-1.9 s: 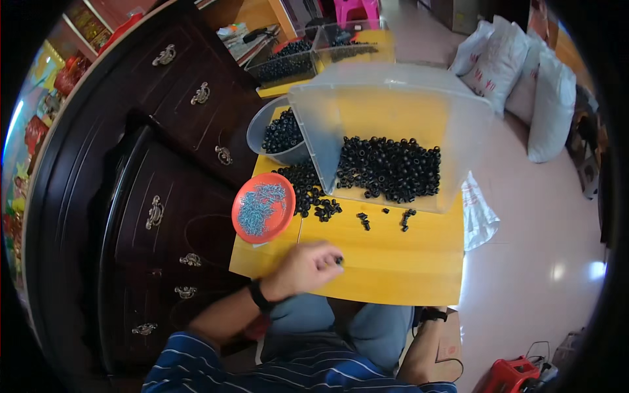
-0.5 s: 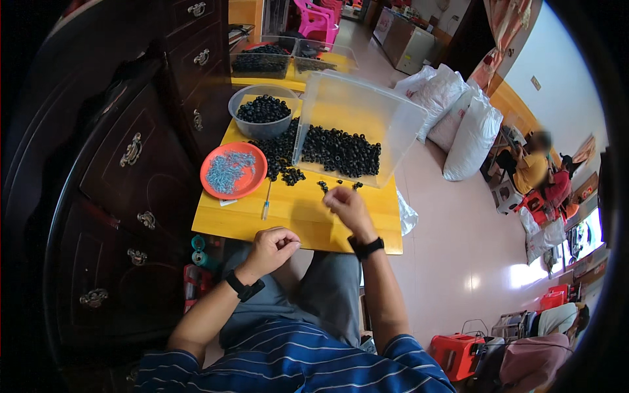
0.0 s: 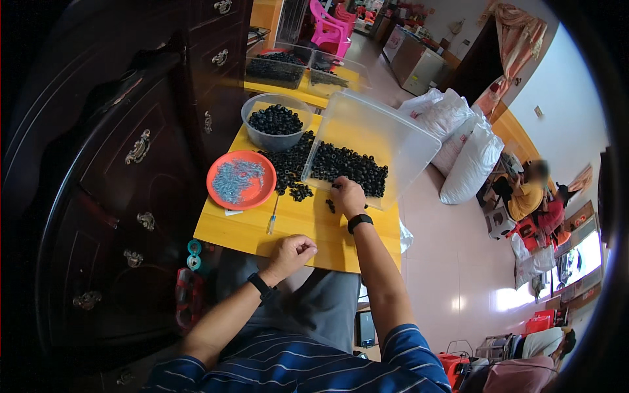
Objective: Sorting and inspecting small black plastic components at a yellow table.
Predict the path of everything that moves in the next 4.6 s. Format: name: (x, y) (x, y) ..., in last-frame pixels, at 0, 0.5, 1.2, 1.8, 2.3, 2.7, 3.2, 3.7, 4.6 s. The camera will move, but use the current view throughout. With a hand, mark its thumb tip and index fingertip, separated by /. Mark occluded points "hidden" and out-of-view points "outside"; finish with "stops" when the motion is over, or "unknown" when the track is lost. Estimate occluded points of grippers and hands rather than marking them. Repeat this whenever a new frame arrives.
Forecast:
small black plastic ring: (334, 186) (326, 223) (329, 239) (315, 244) (325, 240) (333, 237) (343, 234) (344, 229) (325, 234)
left hand: (315, 249)/(313, 248) (309, 240)/(309, 241) (310, 241)/(309, 241) (311, 242)/(309, 243) (313, 245)/(310, 243) (322, 240)/(319, 240) (329, 222)/(328, 217) (321, 211)/(323, 209) (315, 238)/(316, 235)
right hand: (334, 190)/(337, 183) (326, 225)/(327, 219) (329, 245)/(331, 238) (313, 247)/(315, 244) (314, 250)/(315, 245) (327, 240)/(323, 238) (348, 231)/(342, 227) (352, 229)/(344, 224) (333, 233)/(326, 228)

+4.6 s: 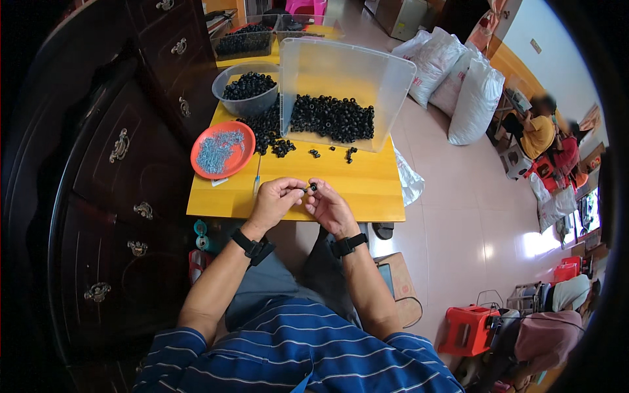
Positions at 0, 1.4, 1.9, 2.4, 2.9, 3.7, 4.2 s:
small black plastic ring: (313, 187) (306, 194) (304, 195) (304, 197) (304, 196) (302, 207) (300, 206)
left hand: (302, 192)/(303, 188) (301, 197)/(296, 194) (299, 198)/(295, 194) (299, 200)/(295, 197) (299, 199)/(295, 197) (303, 216)/(311, 199) (302, 214)/(306, 201)
right hand: (322, 184)/(314, 181) (313, 195)/(309, 188) (311, 198)/(307, 189) (311, 195)/(306, 185) (310, 198)/(310, 187) (309, 205)/(305, 191) (307, 203)/(304, 191)

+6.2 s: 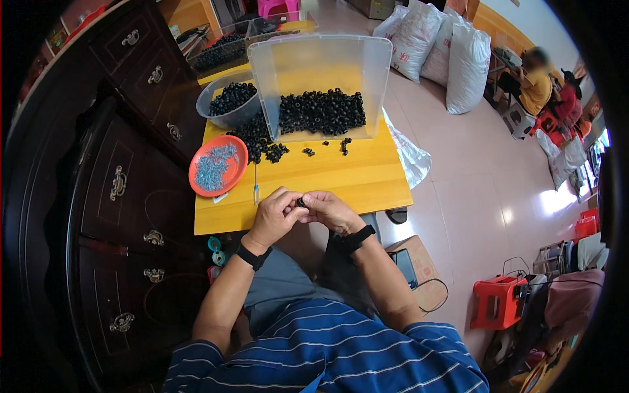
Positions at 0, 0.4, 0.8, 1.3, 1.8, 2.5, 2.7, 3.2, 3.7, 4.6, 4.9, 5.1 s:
small black plastic ring: (301, 202) (301, 204) (299, 204) (300, 201) (277, 211) hidden hidden hidden hidden hidden hidden hidden
left hand: (304, 210)/(301, 199) (305, 210)/(301, 200) (302, 210)/(299, 200) (300, 204)/(298, 198) (272, 207)/(276, 200) (222, 168)/(224, 166) (235, 164)/(238, 163) (236, 168)/(239, 170) (234, 172)/(235, 172) (258, 197)/(256, 196) (284, 190)/(283, 188) (293, 187)/(292, 183)
right hand: (307, 195)/(295, 204) (307, 197)/(297, 204) (305, 198)/(298, 206) (307, 195)/(297, 203) (309, 197)/(300, 202) (311, 193)/(302, 197) (311, 193)/(303, 197) (316, 167)/(314, 170) (291, 157)/(291, 150) (296, 162)/(298, 160) (308, 178)/(302, 180) (311, 180)/(305, 180)

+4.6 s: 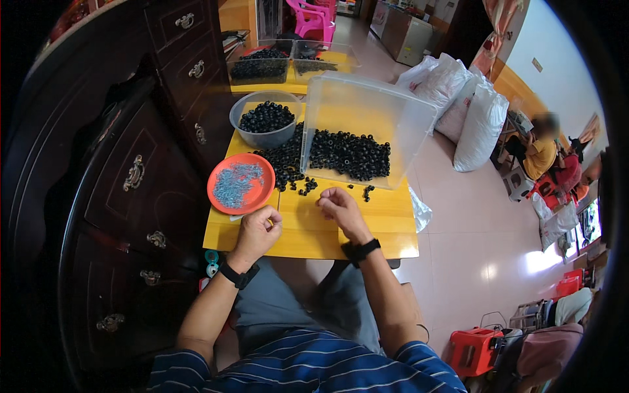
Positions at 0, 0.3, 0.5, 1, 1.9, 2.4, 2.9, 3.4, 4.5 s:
small black plastic ring: hidden (325, 218) (329, 221) (330, 221) (331, 221) (334, 223) (342, 219) stops
left hand: (279, 224)/(278, 223) (307, 223)/(307, 221) (317, 222)/(317, 219) (328, 219)/(327, 218) (325, 220)/(323, 219) (330, 222)/(327, 220) (304, 195)/(300, 188) (308, 196)/(306, 193) (336, 219)/(336, 217)
right hand: (322, 199)/(323, 197) (331, 216)/(324, 216) (334, 219)/(327, 217) (332, 223)/(329, 218) (335, 222)/(330, 215) (338, 224)/(332, 217) (348, 219)/(341, 214) stops

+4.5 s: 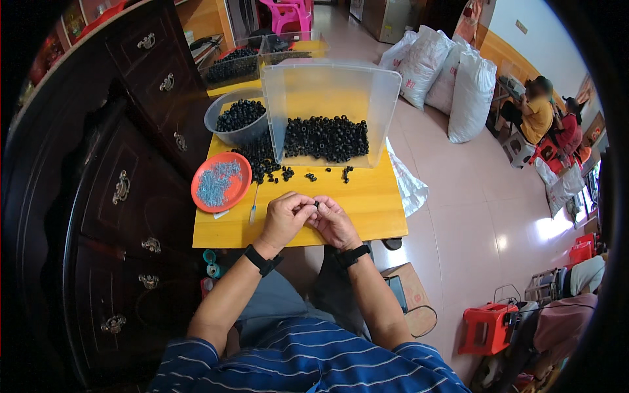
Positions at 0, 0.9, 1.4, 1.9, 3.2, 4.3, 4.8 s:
small black plastic ring: (316, 204) (313, 211) (312, 221) (312, 221) hidden hidden hidden
left hand: (311, 206)/(312, 204) (312, 220)/(315, 211) (314, 226)/(312, 220) (310, 228)/(311, 221) (210, 209)/(210, 214) (256, 256)/(256, 249) (258, 262)/(259, 257)
right hand: (322, 204)/(316, 199) (321, 209)/(320, 206) (319, 218)/(321, 217) (319, 217)/(320, 216) (320, 210)/(318, 208) (339, 212)/(338, 219) (341, 212)/(339, 220)

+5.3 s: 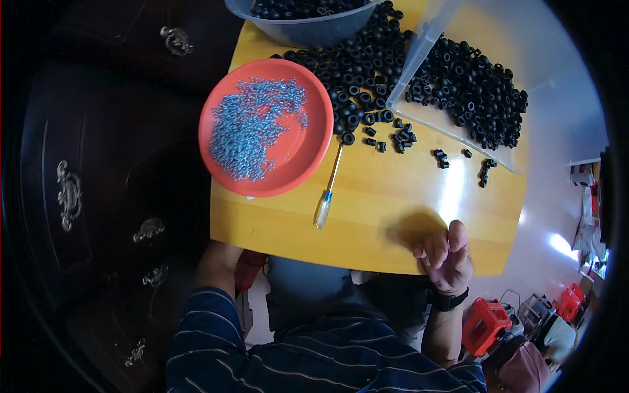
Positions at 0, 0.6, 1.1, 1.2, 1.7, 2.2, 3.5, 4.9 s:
left hand: (287, 192)/(289, 185) (268, 222)/(267, 224) (249, 237)/(256, 242) (248, 238)/(256, 243) (257, 238)/(259, 238) (274, 192)/(276, 181) (294, 168)/(294, 154) (299, 267)/(297, 254)
right hand: (468, 252)/(456, 248) (474, 219)/(456, 221) (477, 214)/(460, 217) (476, 213)/(460, 216) (474, 218)/(458, 222) (477, 231)/(460, 233) (470, 246)/(452, 249) (472, 125)/(474, 120)

